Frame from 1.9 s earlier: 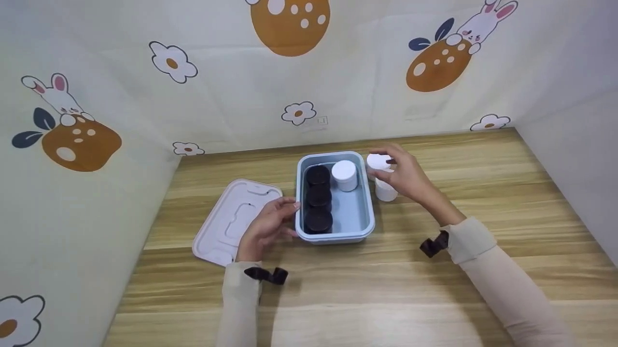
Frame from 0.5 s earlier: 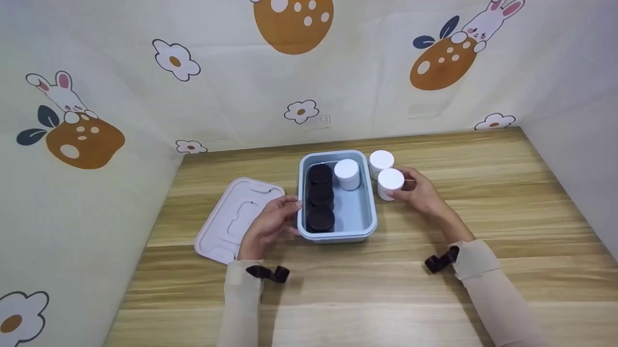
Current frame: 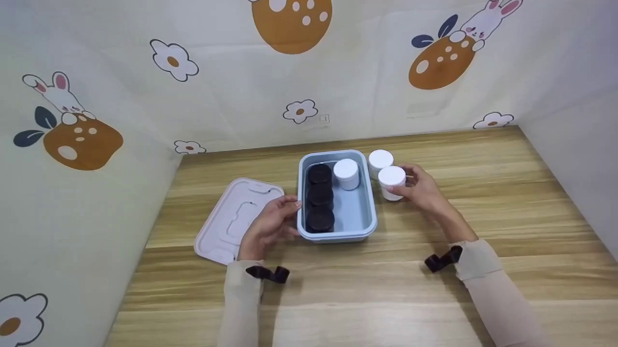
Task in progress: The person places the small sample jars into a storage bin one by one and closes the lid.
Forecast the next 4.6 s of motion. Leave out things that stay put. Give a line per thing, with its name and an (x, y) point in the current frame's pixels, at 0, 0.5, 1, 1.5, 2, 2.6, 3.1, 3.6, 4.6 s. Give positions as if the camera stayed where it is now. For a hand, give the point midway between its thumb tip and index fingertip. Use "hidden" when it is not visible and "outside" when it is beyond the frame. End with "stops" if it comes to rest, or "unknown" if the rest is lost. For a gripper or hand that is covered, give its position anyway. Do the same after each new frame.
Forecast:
small white jar: (392, 182) (390, 174) (372, 172) (352, 179) (346, 186) (346, 193) stops
right hand: (389, 180) (387, 172) (368, 171) (345, 181) (341, 188) (343, 196) (343, 195) (347, 178) (374, 163)

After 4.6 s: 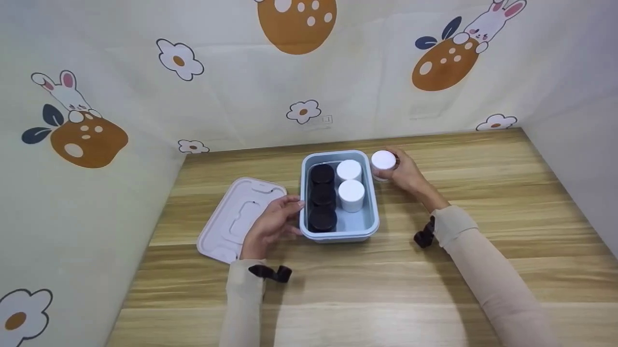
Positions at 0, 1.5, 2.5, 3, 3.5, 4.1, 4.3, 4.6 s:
small white jar: (383, 165) (368, 170) (353, 202) (351, 212) (352, 218) stops
left hand: (300, 205) (300, 205) (301, 205) (301, 206) (285, 204) (222, 212) (213, 220) (205, 224)
right hand: (376, 164) (360, 169) (346, 206) (344, 214) (331, 217) (270, 250) (263, 249) (263, 249)

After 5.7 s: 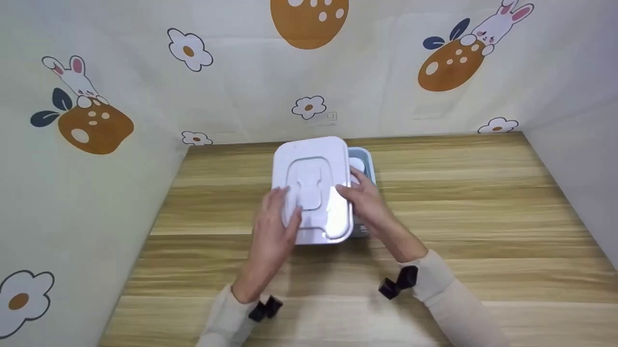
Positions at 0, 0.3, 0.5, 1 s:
white plastic bin lid: (311, 190) (341, 179) (343, 184) (343, 186)
left hand: (294, 203) (296, 184) (306, 181) (305, 177)
right hand: (336, 179) (369, 168) (370, 169) (367, 173)

